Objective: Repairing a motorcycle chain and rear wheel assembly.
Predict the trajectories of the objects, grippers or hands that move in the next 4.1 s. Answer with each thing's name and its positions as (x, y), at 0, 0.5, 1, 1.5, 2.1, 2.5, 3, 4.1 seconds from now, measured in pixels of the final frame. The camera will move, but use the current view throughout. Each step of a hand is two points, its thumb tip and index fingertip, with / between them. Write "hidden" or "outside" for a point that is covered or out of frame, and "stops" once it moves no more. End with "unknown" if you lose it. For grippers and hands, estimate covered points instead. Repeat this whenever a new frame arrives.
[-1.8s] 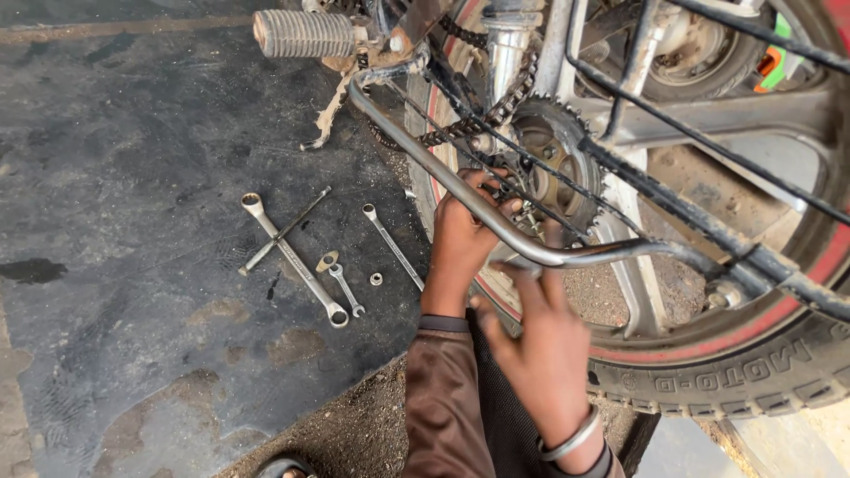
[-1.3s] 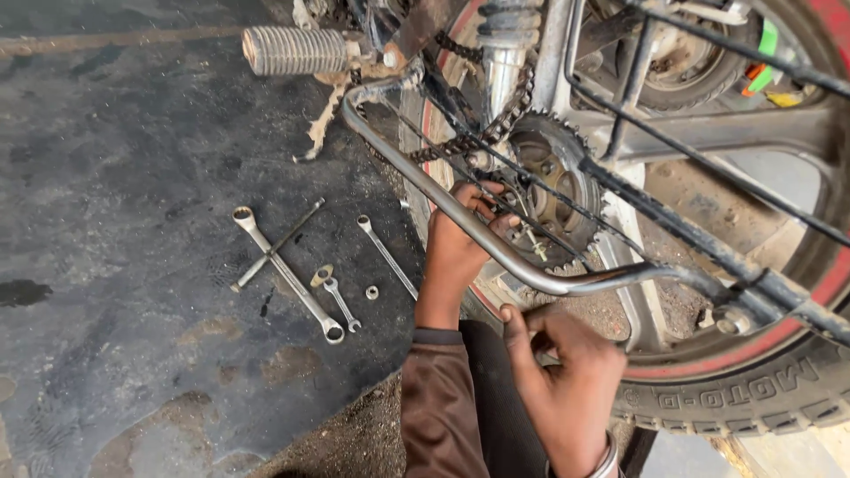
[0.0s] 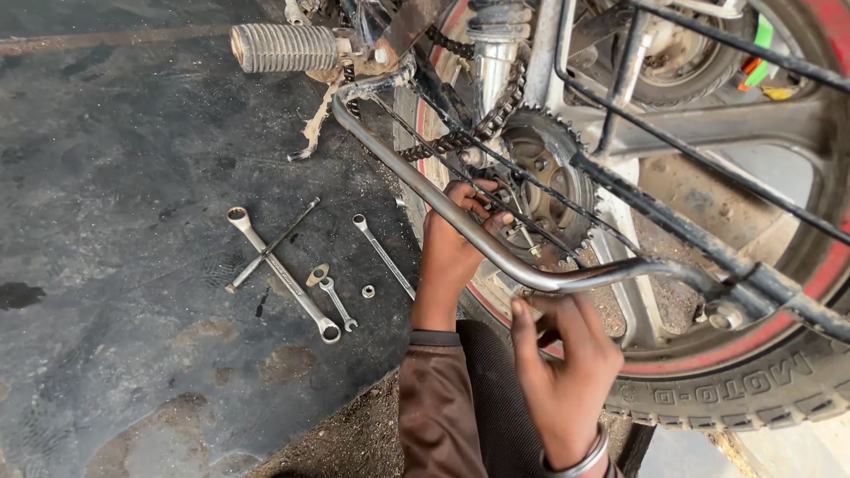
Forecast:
right hand: (512, 301)/(523, 296) (524, 290)/(554, 253) (525, 291)/(555, 248) (529, 289)/(555, 253) (539, 291)/(568, 268) (544, 283)/(558, 267) (549, 288)/(566, 259) (545, 293)/(583, 267)

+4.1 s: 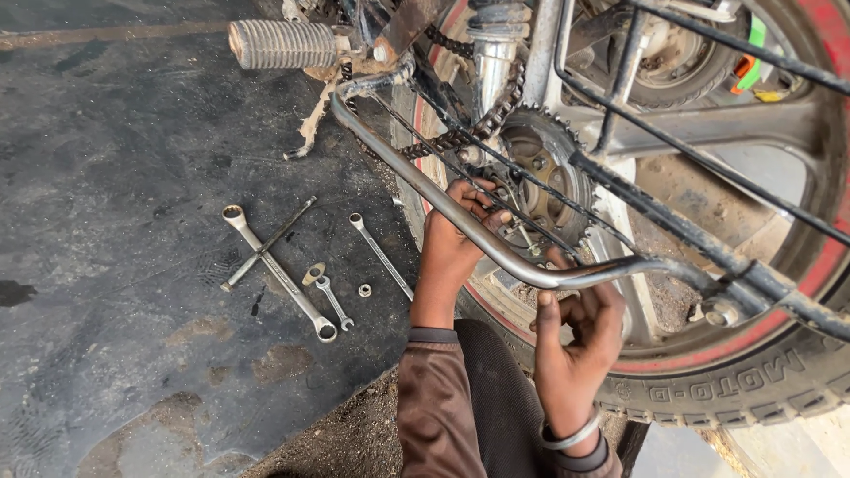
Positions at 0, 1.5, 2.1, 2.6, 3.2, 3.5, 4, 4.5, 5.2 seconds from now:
right hand: (546, 294)/(584, 270) (535, 293)/(597, 259) (522, 289)/(584, 255) (518, 295)/(584, 252) (528, 299)/(589, 261) (552, 295)/(598, 263) (563, 286)/(589, 254) (559, 293)/(579, 246) (519, 296)/(572, 264)

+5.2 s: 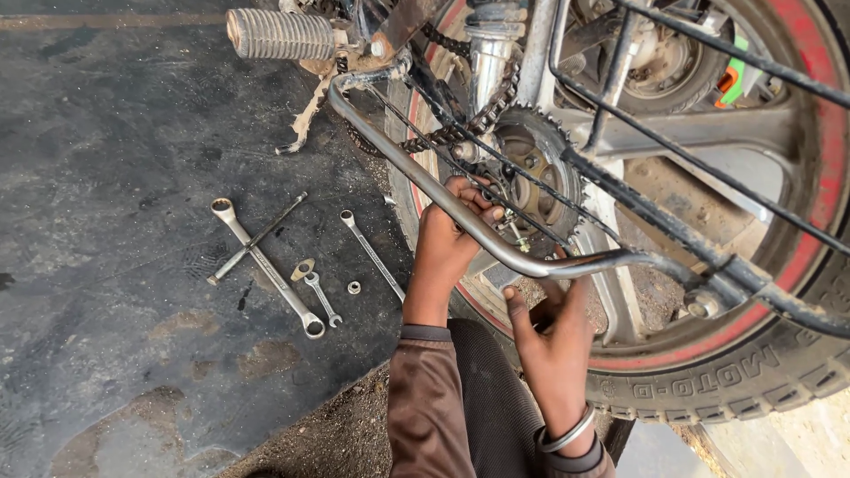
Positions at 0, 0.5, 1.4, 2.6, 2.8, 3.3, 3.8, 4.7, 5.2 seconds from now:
chain adjuster with threaded bolt: (514, 231) (513, 229) (516, 233) (518, 236) (520, 240) (510, 227) (520, 209) stops
left hand: (505, 210)/(493, 189) (506, 212)/(492, 190) (504, 214)/(487, 206) (508, 218)/(491, 205) (511, 223)/(497, 201) (506, 225)/(497, 200) (466, 215)/(466, 212) (446, 279)/(432, 259) (322, 271)/(334, 262)
right hand: (515, 296)/(568, 266) (510, 287)/(569, 250) (548, 298)/(578, 258) (522, 283)/(532, 273) (522, 284)/(537, 274) (531, 288)/(536, 282) (595, 315)/(628, 301) (585, 284)/(631, 250) (483, 364)/(483, 324)

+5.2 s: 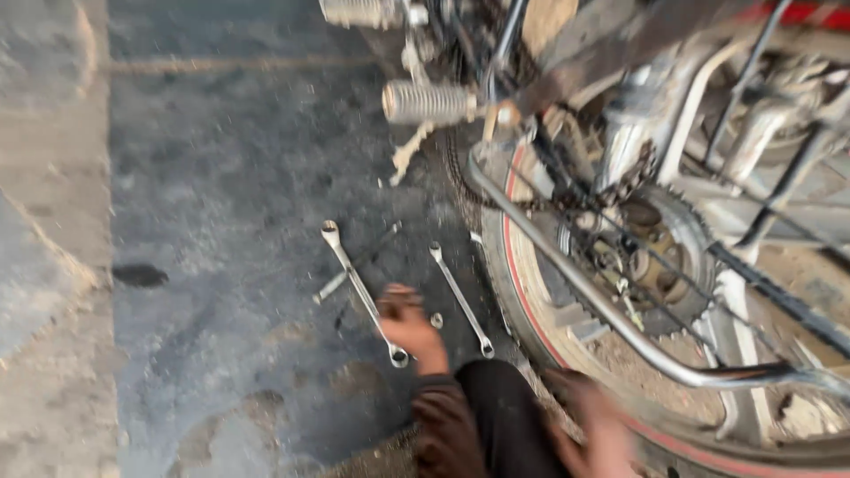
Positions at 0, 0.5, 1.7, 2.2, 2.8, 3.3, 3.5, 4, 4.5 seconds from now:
brass oval axle plate with hole: (382, 299) (382, 299) (412, 241) (518, 263) (544, 244) (564, 242) (563, 244) (577, 246) (570, 244)
left hand: (391, 299)/(403, 291) (328, 255)/(333, 244) (372, 288)/(370, 280) (492, 260)/(488, 252) (535, 233)/(539, 232) (553, 231)/(555, 209) (554, 235)/(556, 216) (559, 235)/(562, 220) (565, 213)/(564, 203)
right hand: (551, 417)/(554, 374) (443, 324)/(437, 310) (415, 244)/(412, 241) (532, 273)/(529, 266) (552, 266)/(558, 239) (573, 271)/(585, 252) (568, 277)/(590, 256) (597, 272)/(593, 261) (589, 271)/(586, 259)

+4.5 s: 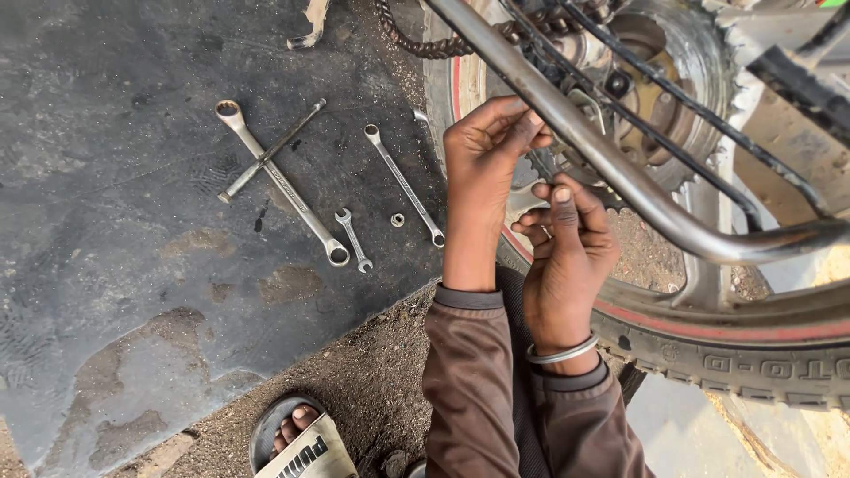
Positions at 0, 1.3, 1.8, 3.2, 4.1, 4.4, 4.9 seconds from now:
chain adjuster with threaded bolt: (594, 117) (594, 117) (599, 138) (585, 147) (589, 152) (589, 155) (592, 164)
left hand: (537, 117)/(537, 103) (577, 192)/(588, 160) (545, 127)/(545, 106) (562, 137)/(561, 105) (563, 156)/(573, 103) (562, 159)/(572, 106) (578, 150)/(537, 79)
right hand: (563, 197)/(559, 180) (595, 213)/(604, 206) (611, 207)/(633, 195) (601, 206)/(614, 214) (607, 207)/(616, 221) (605, 210)/(618, 214) (610, 214)/(622, 208)

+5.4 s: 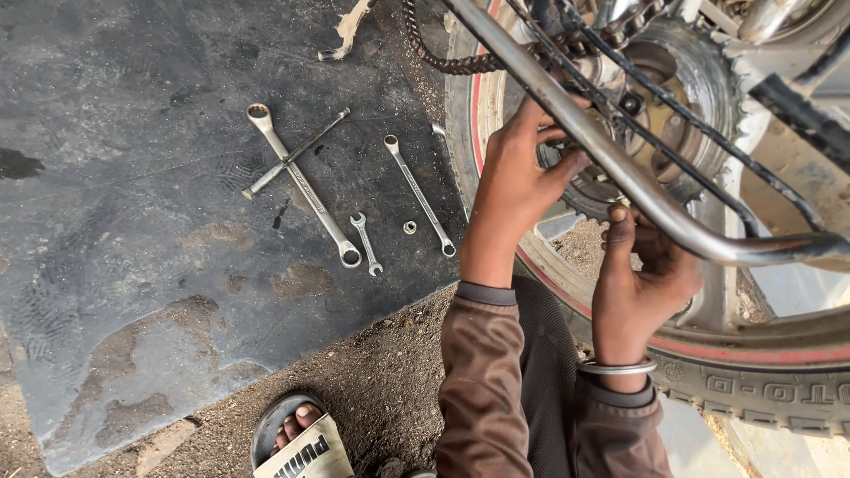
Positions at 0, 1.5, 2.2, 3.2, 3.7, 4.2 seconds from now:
brass oval axle plate with hole: hidden (593, 134) (600, 130) hidden (586, 143) (587, 155)
chain adjuster with threaded bolt: (606, 166) (617, 153) (620, 149) (617, 178) (609, 175) (607, 190)
left hand: (592, 151)/(570, 79) (599, 154)/(569, 90) (592, 153)/(577, 89) (595, 151)/(580, 93) (592, 163)/(568, 123) (589, 170)/(561, 151)
right hand: (621, 214)/(637, 210) (631, 209)/(638, 198) (632, 210)/(641, 203) (651, 287)/(693, 268) unknown

